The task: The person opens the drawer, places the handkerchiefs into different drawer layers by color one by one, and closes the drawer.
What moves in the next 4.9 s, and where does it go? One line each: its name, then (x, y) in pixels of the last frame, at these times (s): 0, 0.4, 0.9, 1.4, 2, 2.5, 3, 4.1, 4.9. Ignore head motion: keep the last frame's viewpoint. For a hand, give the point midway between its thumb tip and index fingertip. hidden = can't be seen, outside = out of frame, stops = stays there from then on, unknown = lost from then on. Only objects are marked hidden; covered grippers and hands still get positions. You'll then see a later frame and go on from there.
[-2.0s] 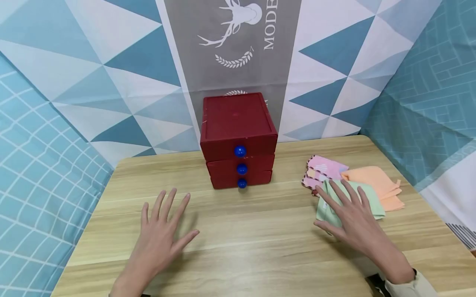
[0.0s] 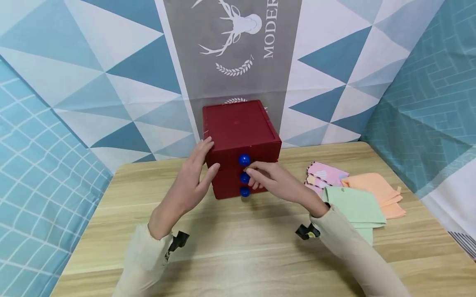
top red drawer with blue knob: (244, 155) (242, 155) (242, 156) (243, 157) (242, 161) (244, 171) (245, 177) (247, 191) (249, 191)
left hand: (211, 153) (207, 152) (204, 152) (204, 152) (201, 151) (201, 151) (201, 152) stops
right hand: (243, 176) (235, 167) (237, 165) (238, 167) (237, 172) (240, 184) (241, 193) (245, 214) (278, 214)

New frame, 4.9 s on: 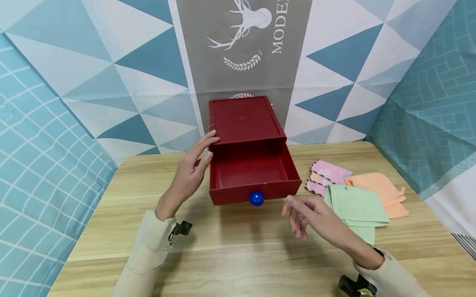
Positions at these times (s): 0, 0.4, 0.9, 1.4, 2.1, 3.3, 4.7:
light green handkerchief: (357, 210) (357, 210) (357, 210) (357, 210) (354, 210) (352, 204) (350, 183)
right hand: (283, 209) (317, 184) (340, 168) (349, 170) (359, 190) (367, 190) (370, 175)

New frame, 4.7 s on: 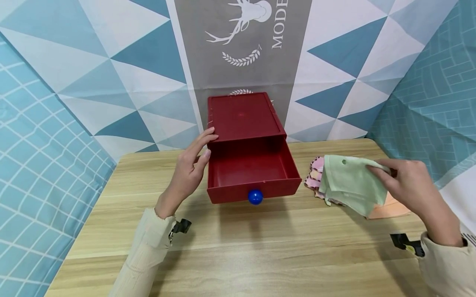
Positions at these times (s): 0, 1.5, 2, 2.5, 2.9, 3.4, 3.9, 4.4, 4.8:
light green handkerchief: (353, 183) hidden (356, 133) (325, 135) (277, 138) (249, 153) (245, 157) (244, 161) (243, 161)

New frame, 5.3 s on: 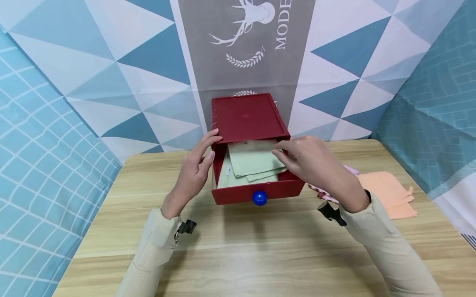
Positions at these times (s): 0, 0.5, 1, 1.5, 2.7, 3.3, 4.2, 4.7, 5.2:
top red drawer with blue knob: (258, 188) (258, 188) (258, 188) (256, 187) (254, 178) (251, 163) (250, 148) stops
middle red drawer with blue knob: hidden hidden hidden hidden hidden (227, 173) (227, 173) (227, 173) (248, 167)
right hand: (270, 155) (288, 173) (257, 218) (238, 202) (247, 195) (244, 177) (243, 160) (240, 187) (240, 174)

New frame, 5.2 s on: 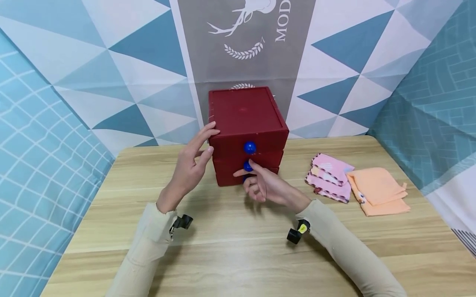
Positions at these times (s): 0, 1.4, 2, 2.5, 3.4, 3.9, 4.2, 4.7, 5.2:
middle red drawer with blue knob: (248, 163) (249, 172) (251, 181) (253, 190) (253, 202) stops
right hand: (237, 170) (246, 185) (250, 200) (251, 214) (253, 238) (304, 224) (330, 189) (361, 158) (365, 171)

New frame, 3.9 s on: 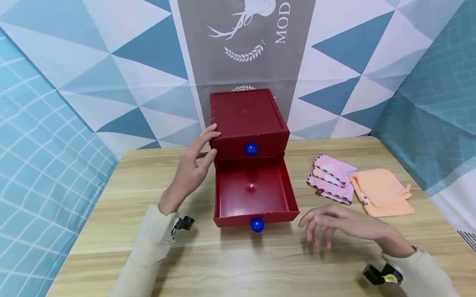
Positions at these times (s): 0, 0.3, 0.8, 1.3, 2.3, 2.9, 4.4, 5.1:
light orange handkerchief: (382, 192) (382, 192) (382, 192) (382, 192) (378, 201) hidden (378, 192) hidden
right hand: (305, 225) (331, 191) (363, 159) (367, 172) (381, 183) unknown

